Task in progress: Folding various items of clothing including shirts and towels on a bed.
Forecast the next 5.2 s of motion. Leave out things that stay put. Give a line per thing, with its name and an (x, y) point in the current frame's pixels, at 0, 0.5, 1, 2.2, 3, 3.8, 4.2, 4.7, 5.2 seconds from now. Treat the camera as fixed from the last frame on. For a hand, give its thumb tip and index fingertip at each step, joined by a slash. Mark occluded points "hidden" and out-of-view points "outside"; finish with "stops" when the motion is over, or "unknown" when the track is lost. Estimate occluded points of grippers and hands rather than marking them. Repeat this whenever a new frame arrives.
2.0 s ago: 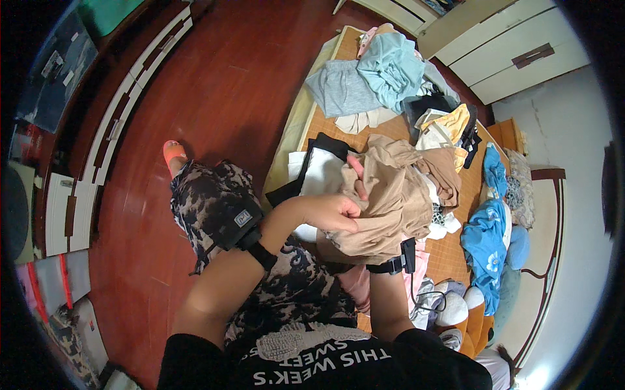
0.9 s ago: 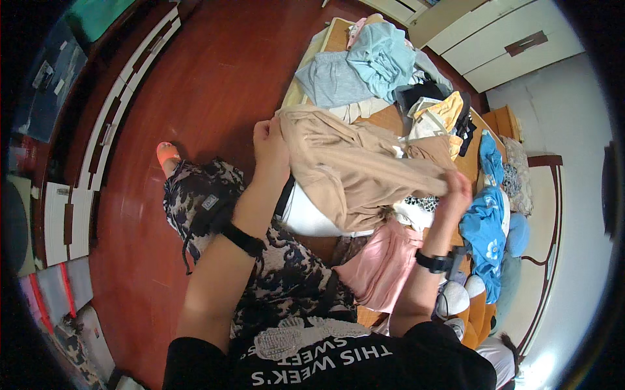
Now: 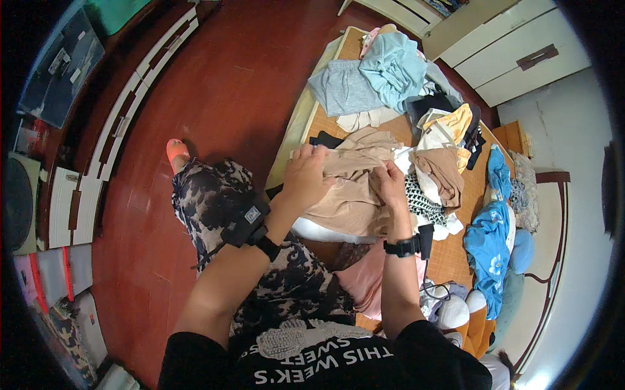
beige printed T-shirt: (353, 185) (358, 190) (361, 181) (360, 185) (326, 185) (325, 194) (319, 196) (341, 193) (330, 187)
left hand: (330, 180)/(324, 153) (331, 161)/(333, 152) (357, 235)/(370, 219) (323, 160)/(317, 145) (323, 150)/(317, 152) (333, 144)/(329, 150) (341, 145)/(334, 154) (339, 142)/(333, 150) (315, 124)/(311, 121)
right hand: (372, 173)/(372, 171) (406, 161)/(407, 161) (343, 200)/(341, 192) (430, 190)/(431, 174) (339, 194)/(348, 186) (350, 165)/(343, 161) (335, 186)/(339, 174) (397, 165)/(399, 157) (367, 193)/(369, 178)

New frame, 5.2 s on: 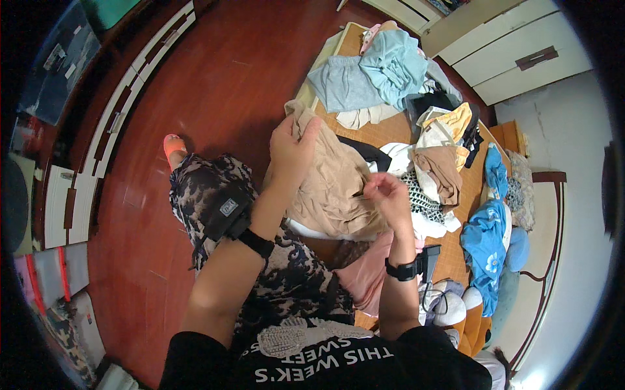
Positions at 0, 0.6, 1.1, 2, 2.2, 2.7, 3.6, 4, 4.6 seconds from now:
beige printed T-shirt: (330, 185) (328, 198) (319, 196) (342, 170) (324, 172) (349, 188) (359, 197) (361, 193) (360, 182)
left hand: (316, 121)/(312, 118) (347, 170)/(335, 142) (330, 139)/(327, 138) (304, 111)/(313, 121) (277, 104)/(291, 110) (304, 111)/(306, 116) (336, 181)/(335, 170) (338, 147)/(339, 145) (332, 104)/(320, 99)
right hand: (367, 191)/(369, 175) (364, 170)/(362, 172) (338, 180)/(338, 172) (315, 166)/(314, 151) (325, 197)/(330, 181) (424, 205)/(426, 206) (451, 190)/(445, 202) (445, 190)/(445, 201) (450, 189)/(456, 179)

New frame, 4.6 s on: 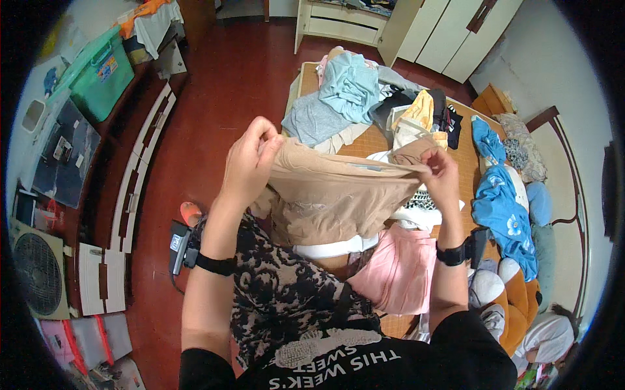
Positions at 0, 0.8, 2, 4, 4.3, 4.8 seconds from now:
beige printed T-shirt: (330, 193) (325, 106) (333, 69) (343, 130) (331, 135) (321, 160)
left hand: (280, 141)/(271, 140) outside unknown
right hand: (424, 171)/(425, 160) (500, 52)/(487, 39) (525, 32)/(519, 30) (546, 83)/(541, 77) (518, 74)/(520, 74) (398, 80)/(388, 87)

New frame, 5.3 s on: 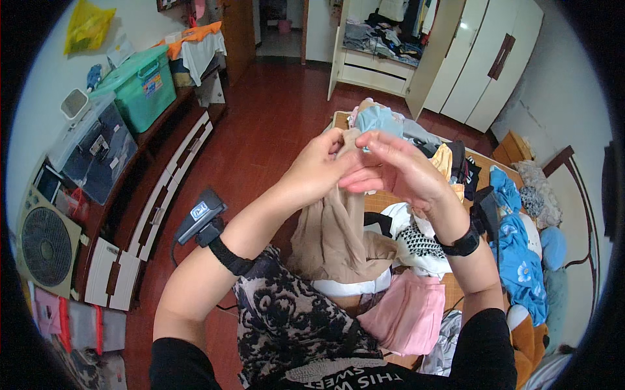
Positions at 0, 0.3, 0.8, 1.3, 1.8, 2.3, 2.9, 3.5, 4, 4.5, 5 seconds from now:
beige printed T-shirt: (334, 224) (336, 221) (379, 161) (410, 152) (402, 155) (393, 140) (375, 154) (389, 208) (387, 277) (383, 207) (364, 226)
left hand: (363, 154)/(359, 147) (379, 162)/(383, 152) (353, 150)/(354, 108) (371, 175)/(365, 158) (317, 135)/(314, 130) (264, 107)/(262, 96) (270, 109)/(274, 107) (266, 228)/(275, 211) (310, 300)/(316, 292) (344, 210)/(374, 221) (351, 226)/(355, 227)
right hand: (374, 139)/(361, 145) (363, 179)/(364, 106) (397, 78)/(392, 71) (458, 41)/(450, 29) (479, 61)/(475, 55) (529, 56)/(523, 49) (445, 46)/(443, 48) (541, 196)/(542, 176) (483, 275)/(484, 275) (446, 189)/(416, 202) (393, 232)/(388, 234)

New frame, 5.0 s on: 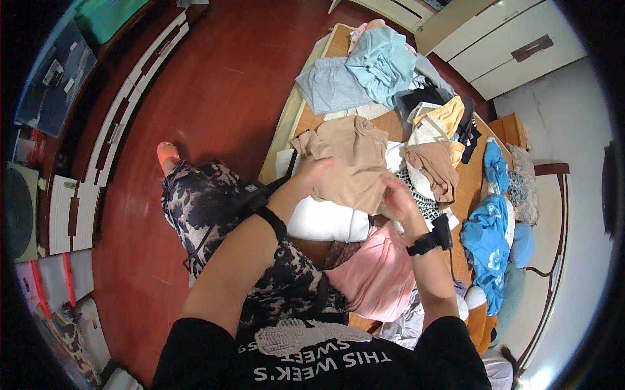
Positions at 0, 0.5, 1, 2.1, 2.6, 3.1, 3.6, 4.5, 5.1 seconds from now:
beige printed T-shirt: (349, 161) (392, 137) (391, 158) (345, 228) (339, 200) (321, 176) (309, 177) (306, 177) (307, 201)
left hand: (334, 157)/(337, 159) (352, 114)/(340, 83) (356, 93)/(379, 50) (311, 265)/(323, 253) (300, 195)/(300, 175) (301, 210)/(294, 181) (315, 203)/(317, 186) (305, 174)/(318, 168) (316, 214)/(332, 186)
right hand: (382, 177)/(375, 176) (463, 133)/(449, 125) (488, 97)/(474, 92) (386, 260)/(387, 252) (394, 193)/(396, 185) (343, 214)/(329, 188) (355, 197)/(339, 183) (386, 202)/(373, 183) (329, 198)/(337, 176)

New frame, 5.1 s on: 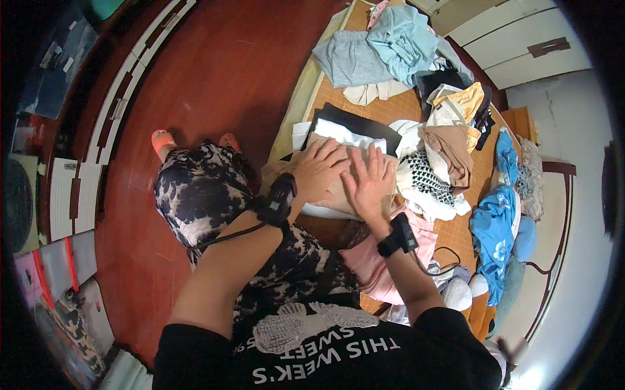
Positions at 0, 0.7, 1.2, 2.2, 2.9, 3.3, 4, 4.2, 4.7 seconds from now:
light brown top: (450, 153) (450, 153) (450, 146) (389, 167) (387, 164) (397, 160) (371, 163) (400, 139) outside
left hand: (332, 190)/(351, 161) (338, 176)/(334, 139) (332, 167)/(334, 149) (350, 150)/(352, 139) (354, 168)/(354, 153) (365, 158)/(361, 138) (316, 124)/(320, 118) (335, 66)/(334, 60) unknown
right hand: (346, 174)/(355, 151) (392, 160)/(397, 154) (460, 165)/(462, 164) (434, 186)/(437, 182) (415, 169)/(412, 164) (371, 150)/(371, 146) (399, 161)/(400, 150) (477, 111)/(473, 106) unknown

